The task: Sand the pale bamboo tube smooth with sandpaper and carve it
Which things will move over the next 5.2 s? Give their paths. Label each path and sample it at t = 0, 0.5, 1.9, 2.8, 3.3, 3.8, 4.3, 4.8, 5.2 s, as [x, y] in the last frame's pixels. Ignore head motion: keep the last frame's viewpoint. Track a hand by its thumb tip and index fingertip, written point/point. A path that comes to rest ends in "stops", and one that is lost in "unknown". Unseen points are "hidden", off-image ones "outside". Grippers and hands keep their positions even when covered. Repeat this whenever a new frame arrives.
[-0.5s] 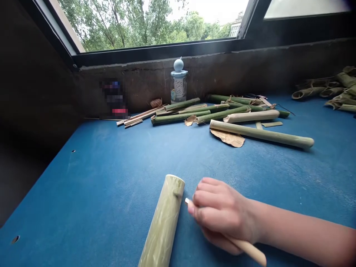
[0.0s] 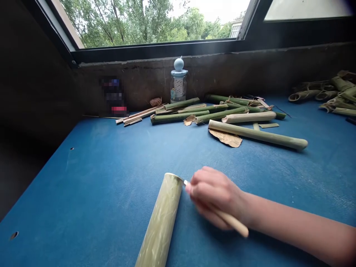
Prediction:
pale bamboo tube: hidden hidden [135, 247] [135, 247] [135, 247] [124, 254] [164, 193] [171, 224] [169, 207]
wooden-handled carving knife: [221, 214] [217, 148] [216, 156] [208, 161] [210, 151] [146, 242] [172, 158] [178, 214] [199, 168]
right hand: [197, 193]/[197, 199] [201, 147]/[194, 142] [207, 152]/[200, 154] [199, 163]/[194, 156] [201, 154]/[195, 150] [144, 259]/[130, 238] [180, 168]/[164, 166] [179, 217]/[155, 218] [184, 166]/[175, 160]

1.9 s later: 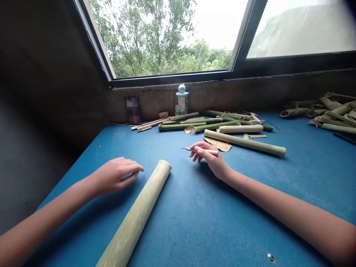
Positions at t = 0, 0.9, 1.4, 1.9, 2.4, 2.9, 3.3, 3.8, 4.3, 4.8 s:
pale bamboo tube: [139, 211] [139, 211] [139, 211] [135, 207] [164, 179] [167, 197] [167, 187] stops
wooden-handled carving knife: [202, 151] [197, 155] [197, 147] [149, 198] [171, 153] [172, 185] [187, 155] [190, 145] [184, 163] [188, 153]
left hand: [135, 170]/[141, 171] [133, 119]/[126, 107] [127, 121]/[126, 110] [125, 123]/[127, 117] [126, 124]/[129, 119] [127, 125]/[130, 122] [129, 125]/[132, 122] [129, 125]/[133, 122] [131, 124]/[132, 116] [130, 120]/[130, 113]
right hand: [195, 147]/[191, 150] [190, 156]/[187, 152] [191, 149]/[187, 147] [147, 206]/[140, 195] [176, 160]/[165, 158] [172, 188]/[156, 186] [177, 154]/[172, 151] [183, 147]/[178, 146] [178, 160]/[171, 158] [181, 154]/[174, 150]

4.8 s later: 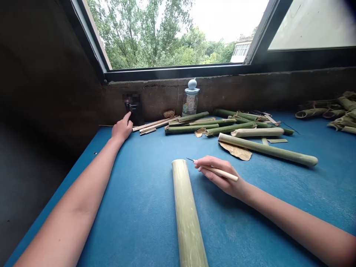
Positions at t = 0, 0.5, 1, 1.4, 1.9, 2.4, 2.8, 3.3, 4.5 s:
wooden-handled carving knife: [214, 170] [216, 160] stops
left hand: [131, 122]/[130, 112] [130, 123]/[129, 110] [134, 115]/[131, 101] [134, 121]/[131, 117] [134, 125]/[133, 119] [137, 121]/[133, 119] [141, 120]/[130, 116] unknown
right hand: [204, 170]/[195, 166] [206, 162]/[198, 157] [207, 161]/[198, 156] [207, 159]/[199, 155] [207, 161]/[197, 157] stops

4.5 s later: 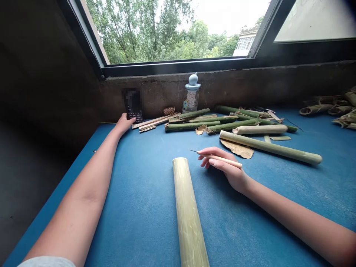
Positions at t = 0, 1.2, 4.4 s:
left hand: [135, 119]/[131, 115] [135, 120]/[132, 115] [117, 119]/[126, 118]
right hand: [210, 161]/[199, 155] [210, 162]/[199, 155] [216, 155]/[207, 155]

